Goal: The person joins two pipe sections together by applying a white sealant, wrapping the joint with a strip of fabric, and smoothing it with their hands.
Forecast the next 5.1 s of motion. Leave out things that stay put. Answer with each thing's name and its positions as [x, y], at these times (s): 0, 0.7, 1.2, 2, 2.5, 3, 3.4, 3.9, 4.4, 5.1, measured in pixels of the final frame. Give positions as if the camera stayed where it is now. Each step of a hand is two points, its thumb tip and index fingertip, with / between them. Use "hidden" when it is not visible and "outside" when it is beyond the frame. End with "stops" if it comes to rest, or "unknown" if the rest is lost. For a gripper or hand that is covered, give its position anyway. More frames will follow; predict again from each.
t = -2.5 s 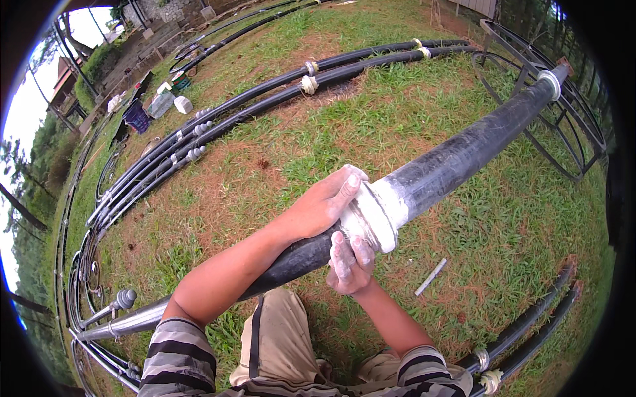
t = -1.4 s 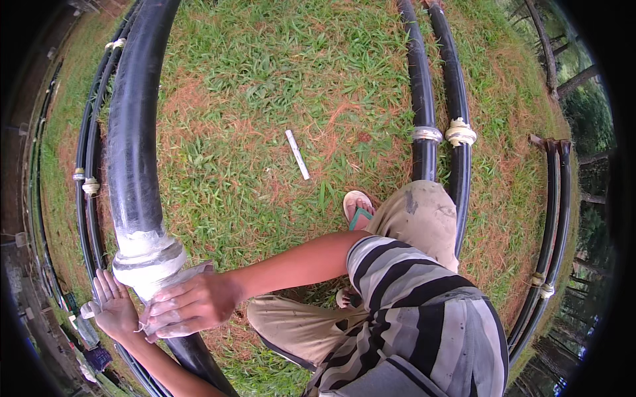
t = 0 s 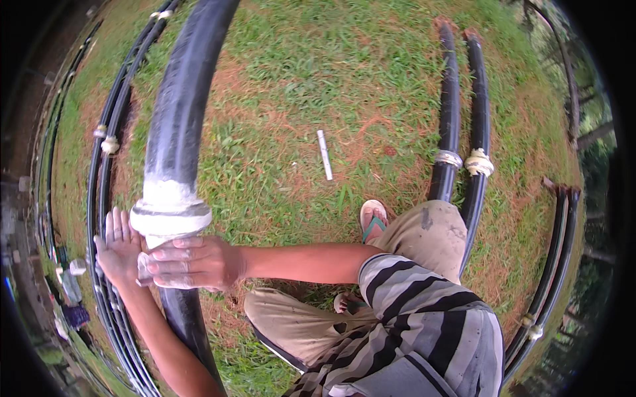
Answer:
white-coated reddish sandpaper-like strip: [159, 256] [147, 241] [191, 256] [155, 247] [183, 240] [148, 242] [150, 246] [148, 256] [142, 246] [143, 248]
left hand: [97, 231]/[114, 210] [105, 233]/[121, 207] [106, 228]/[121, 202] [101, 224]/[120, 203] [101, 223]/[119, 202] [100, 222]/[120, 201] [102, 218]/[122, 198] [100, 217]/[122, 198] [102, 223]/[121, 202] [110, 220]/[130, 196]
right hand: [186, 278]/[164, 277] [171, 264]/[147, 253] [204, 275]/[182, 257] [170, 280]/[149, 275] [186, 274]/[163, 269] [154, 279]/[131, 271] [172, 279]/[151, 276] [181, 278]/[156, 269] [160, 278]/[141, 268] [186, 262]/[158, 258]

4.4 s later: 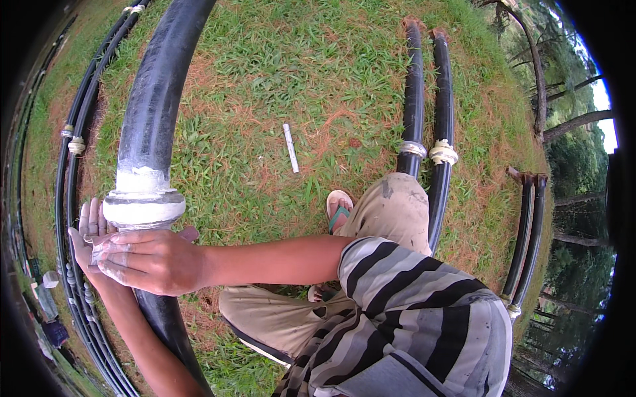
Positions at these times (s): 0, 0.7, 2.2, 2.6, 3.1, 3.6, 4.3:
white-coated reddish sandpaper-like strip: [114, 243] [115, 245] [161, 255] [135, 243] [124, 248] [119, 250] hidden
left hand: [71, 226]/[90, 203] [79, 221]/[98, 194] [78, 215]/[99, 188] [79, 218]/[99, 190] [79, 219]/[92, 194] [77, 221]/[87, 198] [78, 220]/[87, 198]
right hand: [135, 278]/[115, 268] [160, 257]/[131, 255] [192, 251]/[160, 254] [168, 256]/[138, 248] [148, 261]/[121, 244] [128, 260]/[116, 240] [135, 244]/[149, 225]

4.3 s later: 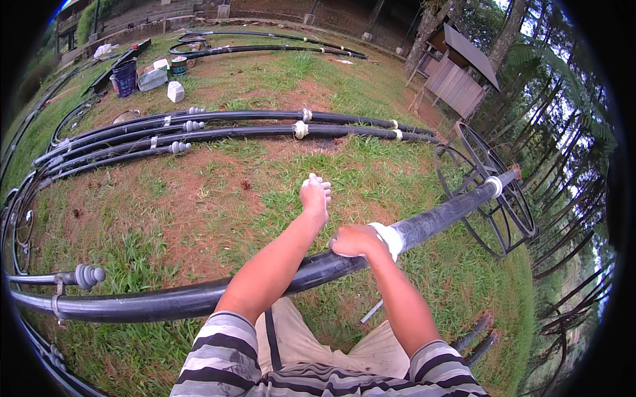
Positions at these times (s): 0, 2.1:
right hand: [336, 239]/[344, 245] [348, 253]/[351, 237]

